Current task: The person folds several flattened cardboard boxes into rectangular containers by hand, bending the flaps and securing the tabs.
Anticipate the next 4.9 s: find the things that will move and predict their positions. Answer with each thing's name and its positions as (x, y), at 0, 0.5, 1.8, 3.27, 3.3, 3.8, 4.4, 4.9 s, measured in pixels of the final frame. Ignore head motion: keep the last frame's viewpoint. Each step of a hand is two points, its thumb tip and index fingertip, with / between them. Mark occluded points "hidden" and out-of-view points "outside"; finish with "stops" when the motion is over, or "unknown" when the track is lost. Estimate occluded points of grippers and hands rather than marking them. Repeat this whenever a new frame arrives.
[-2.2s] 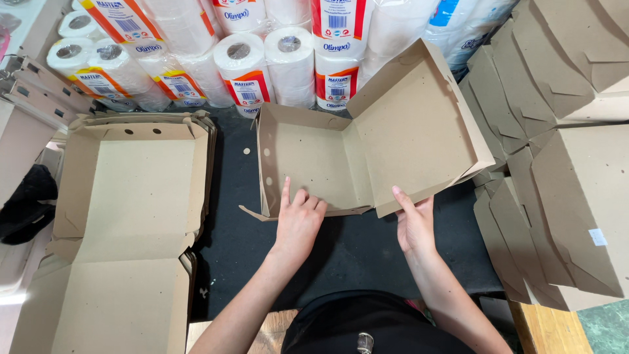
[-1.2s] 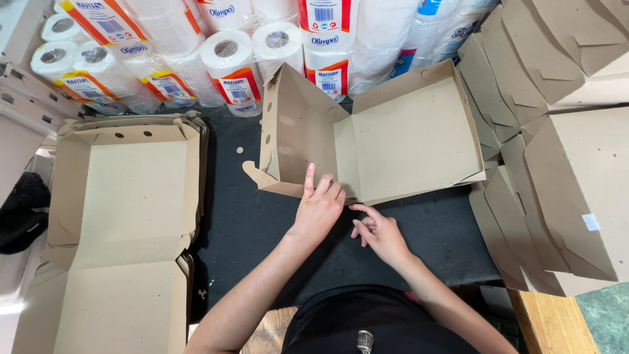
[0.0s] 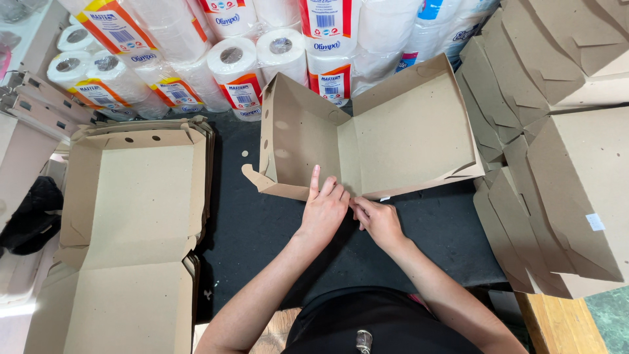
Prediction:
brown cardboard pizza box: (357, 152) (357, 150) (302, 173) (307, 171) (306, 171) (319, 173) (329, 164) (325, 123)
left hand: (342, 199)/(341, 198) (338, 197)/(338, 196) (356, 220)/(357, 202) (368, 214)/(362, 207) (367, 213)/(363, 207) (333, 141)/(335, 136) (358, 86)/(348, 72) (212, 55)/(236, 54)
right hand: (357, 207)/(350, 206) (358, 207)/(352, 207) (385, 206)/(382, 192) (434, 185)/(436, 177) (430, 185)/(434, 175) (442, 178)/(443, 156) (453, 186)/(471, 161) (390, 221)/(378, 218)

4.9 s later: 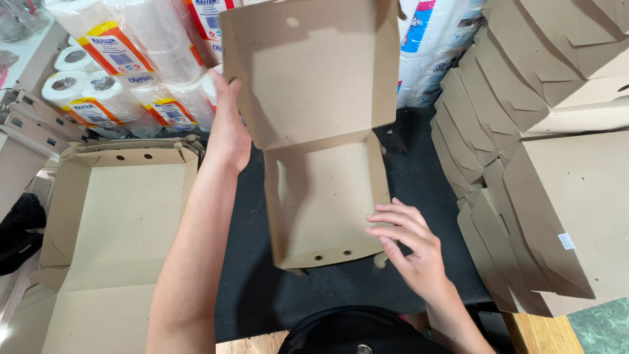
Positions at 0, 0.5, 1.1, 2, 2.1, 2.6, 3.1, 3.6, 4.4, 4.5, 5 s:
brown cardboard pizza box: (316, 144) (295, 169) (294, 189) (297, 184) (296, 183) (323, 190) (331, 194) (332, 193) (333, 197) (334, 197) (321, 211)
left hand: (213, 80)/(233, 78) (177, 254)/(209, 215) (295, 240)/(296, 239) (304, 227)/(304, 231) (305, 228)/(305, 232) (307, 241)/(308, 243) (221, 246)/(229, 241) (217, 249)/(227, 244) (220, 228)/(218, 219) (217, 227)/(217, 218) (153, 300)/(168, 281)
right hand: (378, 237)/(367, 234) (345, 271)/(338, 271) (360, 236)/(357, 240) (359, 232)/(358, 241) (360, 232)/(360, 240) (406, 232)/(411, 243) (344, 232)/(339, 231) (286, 240)/(274, 242) (380, 244)/(377, 236) (395, 243)/(390, 238) (432, 234)/(421, 226)

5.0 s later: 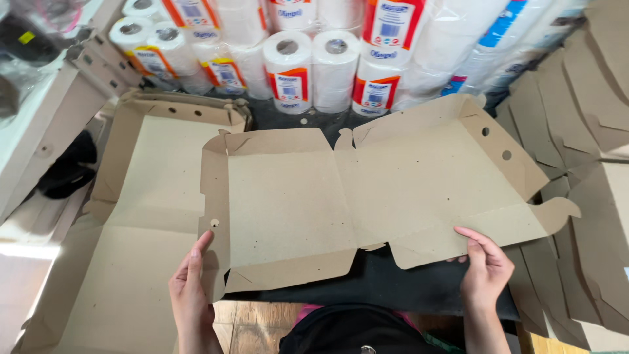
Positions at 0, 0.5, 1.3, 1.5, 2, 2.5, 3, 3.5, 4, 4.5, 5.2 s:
brown cardboard pizza box: (356, 197) (229, 228) (150, 236) (154, 232) (153, 225) stops
brown cardboard pizza box: (604, 241) (604, 241) (604, 241) (604, 241) (604, 241) (604, 241) (604, 241) (604, 241) outside outside (390, 224)
left hand: (194, 250)/(207, 235) outside outside outside outside (213, 327)/(180, 320) (362, 252)/(358, 228) (555, 294)/(590, 271) (621, 302)/outside outside (355, 288)/(357, 247)
right hand: (473, 242)/(462, 231) (357, 202)/(345, 198) (220, 179)/(221, 160) (205, 219)/(210, 187) (217, 212)/(224, 186) (336, 200)/(327, 195) (472, 267)/(459, 253) outside outside outside (446, 221)/(506, 167)

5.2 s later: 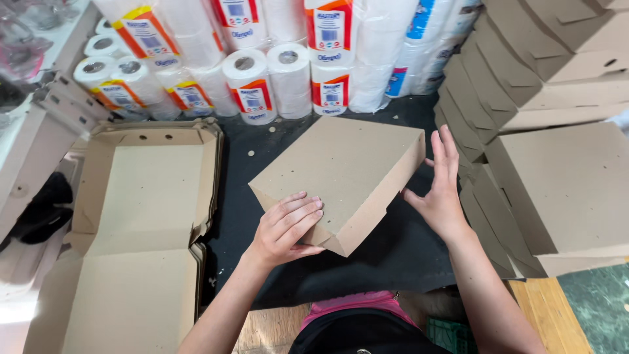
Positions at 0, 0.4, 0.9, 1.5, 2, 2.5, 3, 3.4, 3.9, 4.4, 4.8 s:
brown cardboard pizza box: (339, 179) (337, 177) (338, 157) (344, 155) (343, 142) (338, 140) (339, 144) stops
left hand: (328, 248)/(324, 213) (281, 205)/(265, 167) (320, 178)/(329, 172) (341, 172)/(344, 153) (341, 174)/(342, 163) (327, 180)/(313, 144) (318, 191)/(304, 157) (318, 193)/(307, 161) (322, 194)/(312, 163) (320, 193)/(310, 163) (319, 190)/(307, 161)
right hand: (402, 188)/(434, 131) (368, 183)/(376, 146) (364, 169)/(374, 131) (375, 166)/(381, 127) (400, 114)/(396, 99) (388, 164)/(386, 153) (396, 162)/(391, 143) (398, 167)/(393, 151) (393, 172)/(390, 156) (420, 155)/(418, 144) (430, 165)/(424, 152)

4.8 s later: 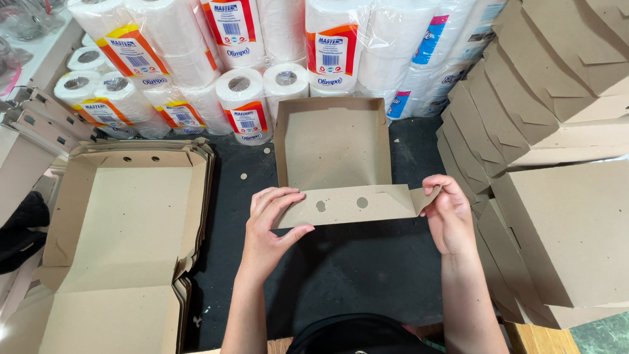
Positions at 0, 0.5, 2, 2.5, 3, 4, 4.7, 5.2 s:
brown cardboard pizza box: (338, 175) (337, 180) (339, 199) (367, 172) (376, 167) (355, 173) stops
left hand: (316, 227)/(304, 195) (285, 210)/(286, 196) (298, 257)/(292, 243) (300, 251)/(302, 245) (350, 238)/(345, 223) (336, 222)/(330, 223) (340, 221)/(334, 219) (337, 215)/(331, 215)
right hand: (435, 199)/(428, 183) (408, 206)/(429, 199) (397, 166)/(402, 161) (440, 131)/(435, 129) (439, 164)/(453, 157) (385, 214)/(390, 206) (355, 226)/(351, 220) (354, 222)/(349, 221)

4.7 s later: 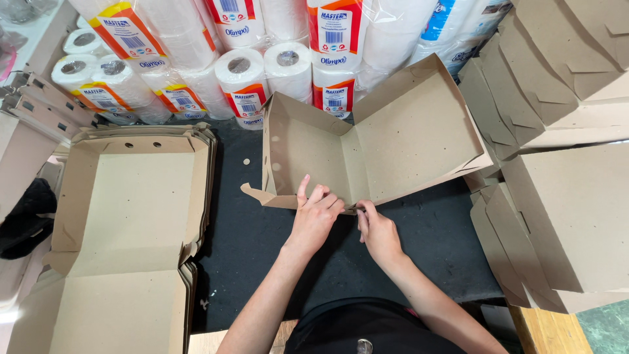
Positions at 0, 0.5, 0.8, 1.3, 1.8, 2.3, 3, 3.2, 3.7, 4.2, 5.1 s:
brown cardboard pizza box: (361, 157) (359, 156) (360, 159) (314, 177) (298, 181) (299, 185) (300, 185) (299, 185) (298, 183) (299, 184) (303, 188)
left hand: (344, 210)/(338, 208) (342, 204)/(335, 205) (331, 202)/(326, 203) (280, 228)/(276, 229) (345, 231)/(344, 216) (347, 226)/(345, 219) (347, 226)/(347, 221) (347, 227)/(347, 222) (384, 228)/(386, 225) (387, 222)/(388, 225) (358, 138)/(355, 139)
right hand: (359, 215)/(356, 209) (359, 211)/(353, 210) (372, 215)/(365, 208) (377, 221)/(373, 218) (390, 212)/(380, 209) (409, 224)/(406, 221) (401, 231)/(396, 229) (402, 231)/(396, 229) (409, 227)/(402, 223) (420, 223)/(415, 221) (464, 256)/(476, 234)

